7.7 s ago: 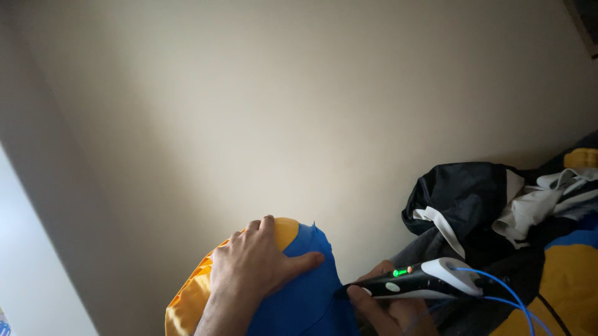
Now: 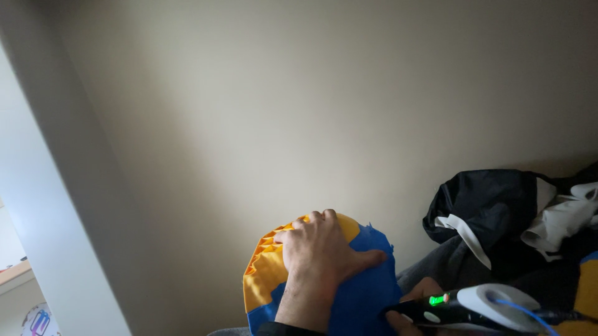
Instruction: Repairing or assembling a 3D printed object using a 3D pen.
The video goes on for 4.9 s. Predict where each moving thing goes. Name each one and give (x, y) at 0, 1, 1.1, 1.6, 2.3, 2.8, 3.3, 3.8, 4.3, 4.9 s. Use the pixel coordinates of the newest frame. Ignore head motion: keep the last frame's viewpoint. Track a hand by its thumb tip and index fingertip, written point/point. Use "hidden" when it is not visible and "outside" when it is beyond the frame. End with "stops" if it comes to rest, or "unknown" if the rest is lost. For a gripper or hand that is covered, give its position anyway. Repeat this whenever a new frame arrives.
black and white 3D pen: hidden hidden (453, 313) (434, 317) (453, 309) (490, 290) (510, 274) (499, 251) (501, 240) (507, 250)
blue and yellow 3D printed piece: (322, 283) (321, 278) (321, 278) (322, 277) (352, 280) (344, 273) (338, 270) stops
left hand: (383, 263)/(323, 223) (381, 260)/(321, 219) (382, 260)/(321, 219) (382, 257)/(322, 220) (382, 252)/(319, 223) (397, 243)/(331, 211) (402, 243)/(336, 208) (405, 248)/(336, 209) (404, 245)/(333, 206) (410, 251)/(341, 209)

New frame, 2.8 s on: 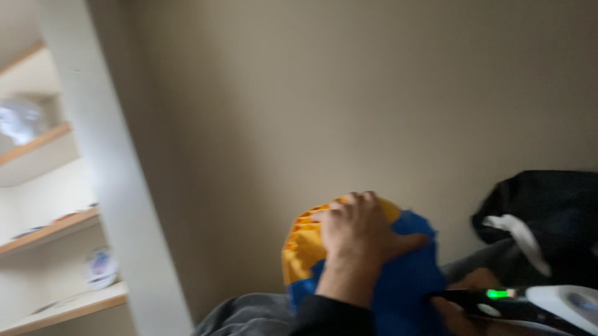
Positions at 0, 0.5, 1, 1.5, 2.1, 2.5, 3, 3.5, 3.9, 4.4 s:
black and white 3D pen: (519, 305) (544, 292) (534, 268) (538, 257) (543, 269) (545, 279) (546, 289) (547, 289) (549, 279) (549, 274)
left hand: (422, 246)/(358, 206) (427, 248)/(363, 204) (429, 252)/(362, 205) (428, 250)/(360, 202) (433, 256)/(368, 205) stops
right hand: outside/(427, 297) (452, 318)/(472, 308) (457, 279)/(462, 273) (455, 268)/(465, 264) (462, 282)/(471, 281) (456, 288)/(469, 287) (460, 299)/(469, 295) (456, 295)/(470, 294) (462, 283)/(472, 283) (465, 271)/(481, 278)

